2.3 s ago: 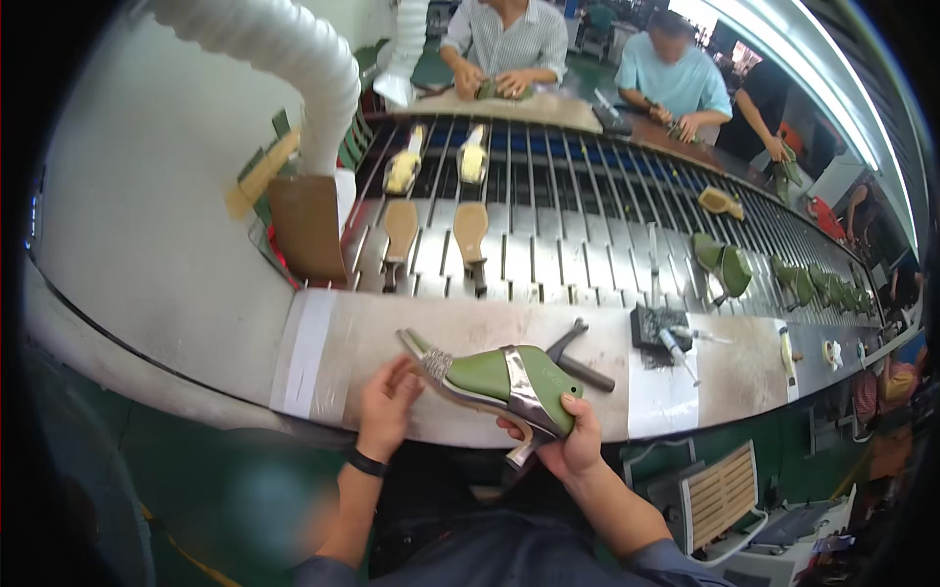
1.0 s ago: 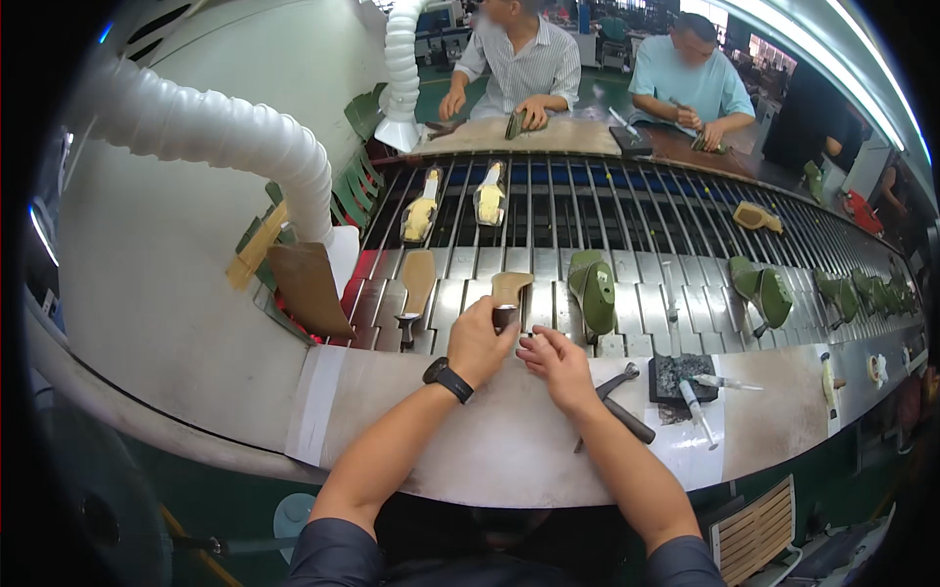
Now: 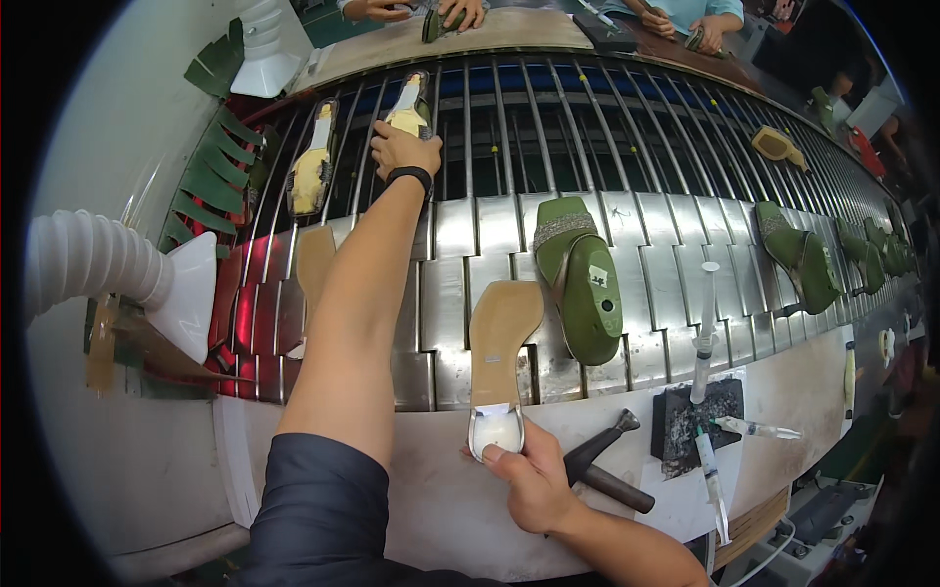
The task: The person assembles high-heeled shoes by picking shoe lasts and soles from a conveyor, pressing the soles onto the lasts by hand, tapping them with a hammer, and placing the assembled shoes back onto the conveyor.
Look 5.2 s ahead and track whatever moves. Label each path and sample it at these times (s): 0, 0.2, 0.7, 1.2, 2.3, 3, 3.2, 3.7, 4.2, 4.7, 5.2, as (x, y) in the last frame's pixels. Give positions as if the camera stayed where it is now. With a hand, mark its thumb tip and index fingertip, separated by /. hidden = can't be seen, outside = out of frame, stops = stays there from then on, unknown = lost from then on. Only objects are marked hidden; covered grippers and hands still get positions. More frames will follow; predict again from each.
tan sole with metallic heel: (498, 360) (502, 366) (491, 490) outside outside hidden hidden hidden hidden outside hidden
green shoe last with glittery strap upper: (408, 112) (400, 126) (340, 497) (269, 563) outside outside outside outside outside outside outside
left hand: (437, 138)/(376, 121) (420, 158)/(361, 134) (337, 524)/(281, 492) (238, 534)/(211, 502) (231, 571)/(251, 531) outside outside outside outside outside/(343, 561) outside/(349, 585)
right hand: (488, 445)/(472, 427) (479, 424)/(468, 417) (462, 426)/(491, 395) (455, 530)/(466, 510) (519, 586)/(509, 569) outside outside outside outside outside outside

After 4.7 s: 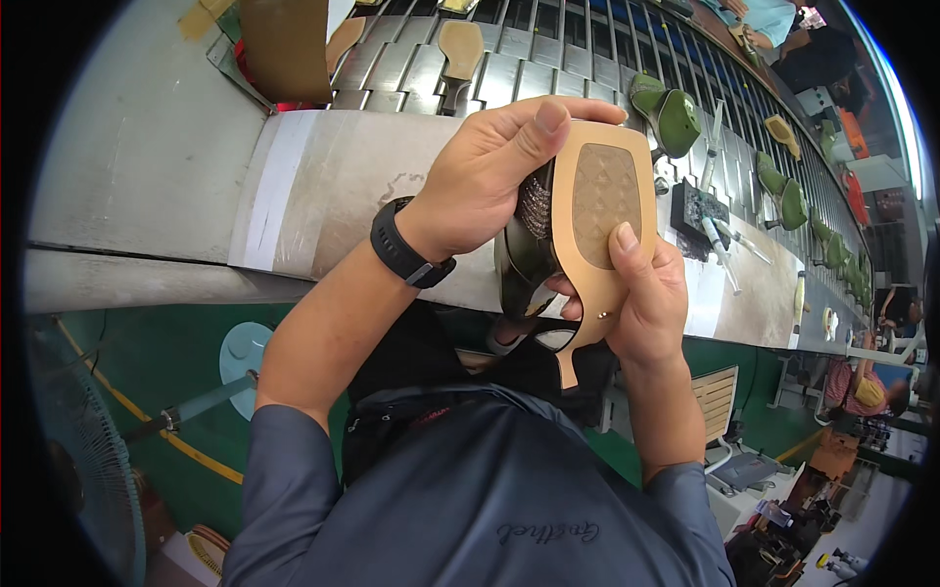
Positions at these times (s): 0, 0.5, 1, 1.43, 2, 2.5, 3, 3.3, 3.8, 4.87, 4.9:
tan sole with metallic heel: (601, 242) (604, 245) (543, 308) (504, 338) (425, 309) (409, 284) (522, 289) (573, 258) (496, 304) (463, 307) (464, 307)
green shoe last with glittery strap upper: (536, 235) (539, 235) (498, 257) (459, 269) (460, 262) (451, 249) (504, 208) (555, 278) (472, 298) (445, 299) (446, 298)
left hand: (558, 95)/(609, 111) (581, 179)/(600, 138) (496, 230)/(536, 210) (506, 247)/(471, 236) (435, 222)/(410, 205) (384, 181)/(363, 182) (573, 210)/(558, 153) (423, 167)/(489, 189) (462, 164)/(506, 206) (393, 183)/(488, 208) (393, 182)/(487, 208)
right hand: (623, 219)/(575, 222) (621, 236)/(578, 238) (558, 311)/(522, 322) (496, 343)/(493, 353) (453, 324)/(479, 334) (452, 294)/(478, 311) (509, 272)/(554, 152) (680, 247)/(661, 218) (535, 292)/(544, 234) (489, 268)/(471, 235) (488, 267)/(472, 234)

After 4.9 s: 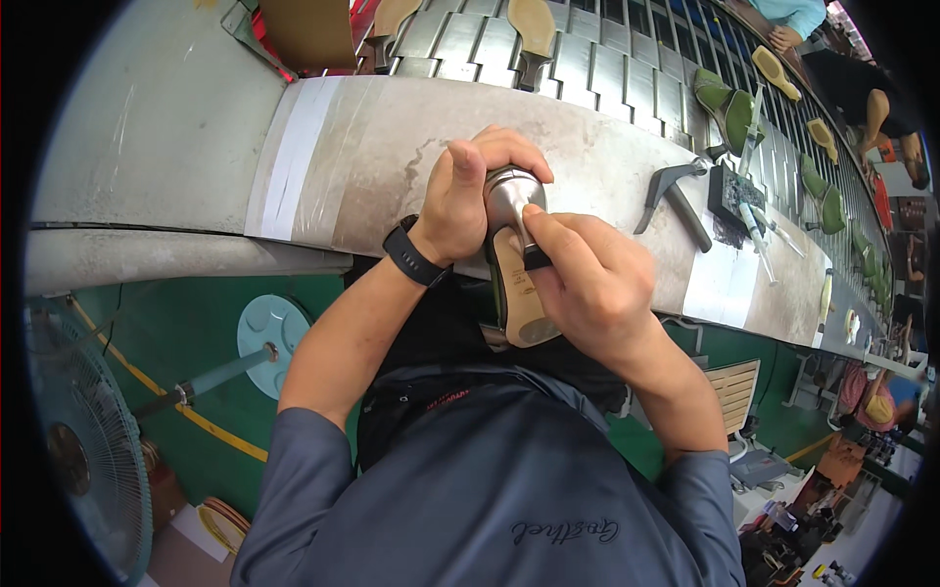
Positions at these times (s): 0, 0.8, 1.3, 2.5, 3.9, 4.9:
tan sole with metallic heel: (520, 282) (558, 241) (569, 234) (574, 241) (532, 216) (542, 217)
green shoe last with glittery strap upper: (501, 271) (528, 230) (533, 228) (537, 230) (513, 180) (528, 181)
left hand: (453, 142)/(542, 179) (554, 99)/(567, 129) (568, 96)/(581, 128) (581, 150)/(588, 125) (478, 252)/(461, 218) (518, 217)/(503, 143)
right hand: (545, 241)/(534, 205) (550, 143)/(582, 145) (555, 154)/(596, 156) (564, 198)/(595, 221) (538, 219)/(538, 176) (558, 213)/(569, 144)

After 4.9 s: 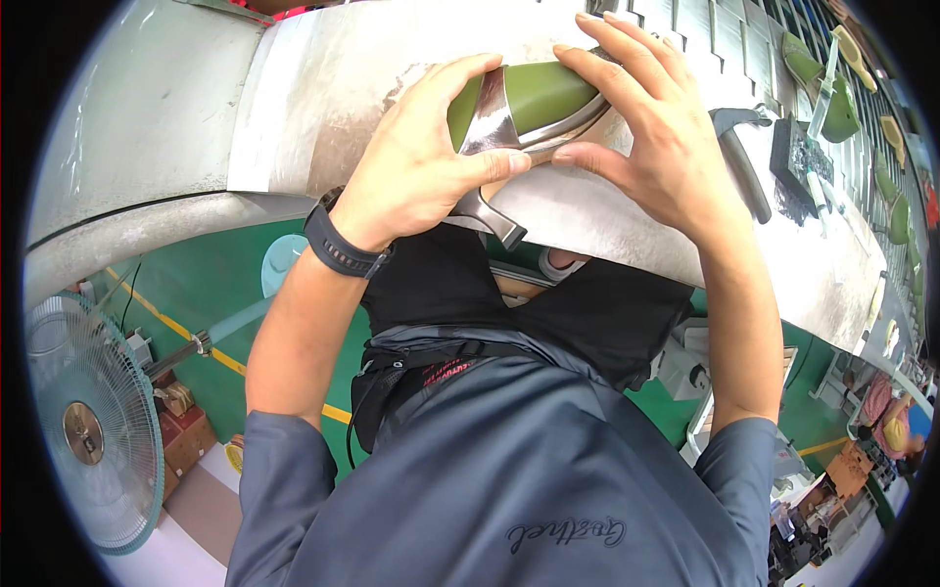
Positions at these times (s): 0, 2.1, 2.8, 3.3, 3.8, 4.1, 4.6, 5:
tan sole with metallic heel: (546, 154) (557, 165) (567, 171) (570, 164) (574, 155) (562, 156) (577, 157) (577, 155)
green shoe last with glittery strap upper: (526, 106) (552, 113) (554, 120) (553, 120) (541, 125) (532, 126) (544, 130) (545, 126)
dark cobbler's hammer: (734, 144) (751, 70) (736, 98) (717, 141) (612, 233) (627, 230) (591, 264) (630, 233)
left hand: (515, 152)/(497, 59) (619, 118)/(592, 53) (613, 155)/(597, 43) (611, 151)/(600, 34) (584, 147)/(610, 22) (569, 110)/(565, 66) (583, 115)/(579, 72) (582, 108)/(581, 62)
right hand: (569, 150)/(579, 56) (692, 29)/(679, 32) (672, 73)/(667, 59) (668, 111)/(664, 84) (575, 178)/(597, 139) (582, 184)/(606, 143) (534, 233)/(550, 188) (578, 214)/(588, 169)

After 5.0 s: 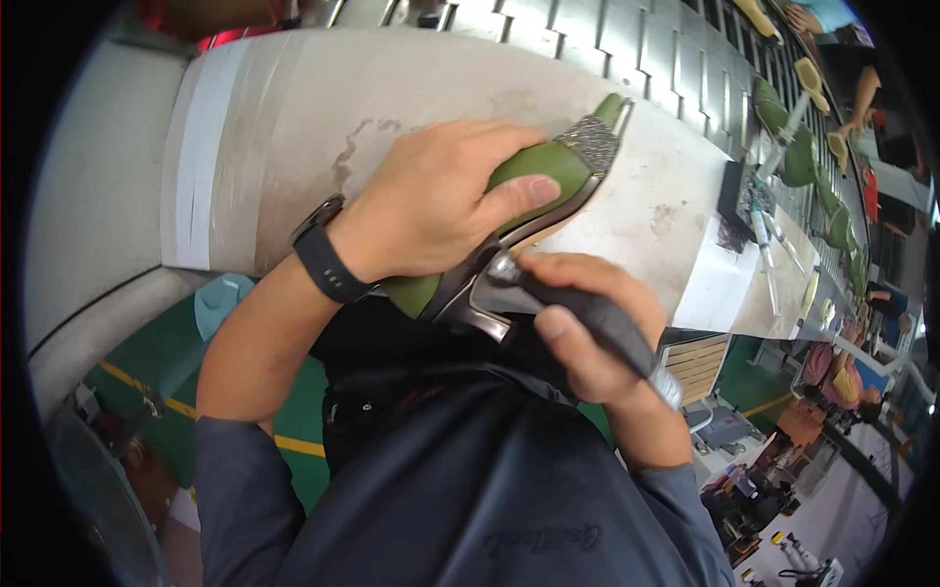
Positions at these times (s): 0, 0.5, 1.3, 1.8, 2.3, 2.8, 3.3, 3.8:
tan sole with metallic heel: (539, 238) (558, 230) (553, 229) (534, 230) (549, 273) (532, 252) (559, 255) (553, 259)
green shoe last with glittery strap upper: (507, 205) (520, 206) (515, 194) (494, 204) (517, 253) (503, 230) (516, 243) (523, 242)
dark cobbler's hammer: (590, 316) (687, 209) (687, 210) (679, 162) (660, 257) (661, 249) (665, 255) (620, 348)
left hand: (548, 191)/(545, 128) (562, 219)/(581, 108) (557, 213)/(574, 101) (543, 206)/(540, 113) (576, 248)/(539, 171) (577, 221)/(527, 175) (612, 208)/(534, 191) (604, 198)/(541, 186)
right hand: (544, 305)/(554, 262) (680, 186)/(662, 160) (647, 197)/(645, 162) (656, 117)/(639, 115) (645, 217)/(633, 205) (643, 216)/(631, 202) (649, 212)/(635, 199) (584, 315)/(608, 286)

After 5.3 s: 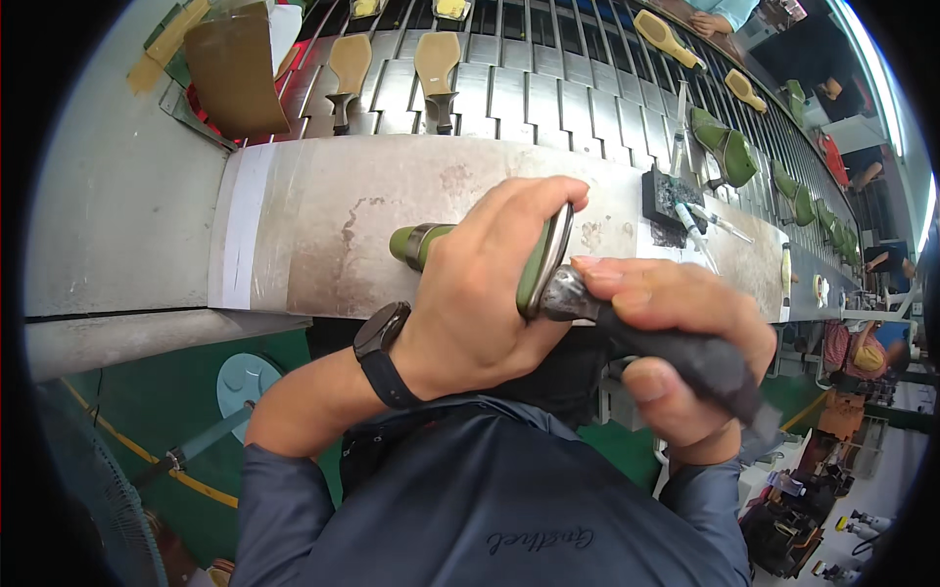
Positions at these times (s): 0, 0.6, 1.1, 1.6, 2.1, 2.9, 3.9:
tan sole with metallic heel: (555, 279) (485, 321) (478, 264) (476, 258) stops
green shoe last with glittery strap upper: (492, 257) (443, 297) (440, 260) stops
dark cobbler's hammer: (661, 345) (588, 352) (566, 316) (566, 287) (555, 350) (570, 298) (562, 333)
left hand: (566, 274)/(582, 180) (518, 374)/(450, 311) (493, 321)/(468, 273) (494, 322)/(474, 279) (476, 305)/(474, 276) (492, 312)/(482, 277) (478, 302)/(479, 281)
right hand: (616, 365)/(628, 291) (555, 349)/(539, 324) (543, 294)/(527, 285) (528, 292)/(520, 269) (515, 357)/(512, 327) (535, 292)/(533, 272) (530, 332)/(530, 303)

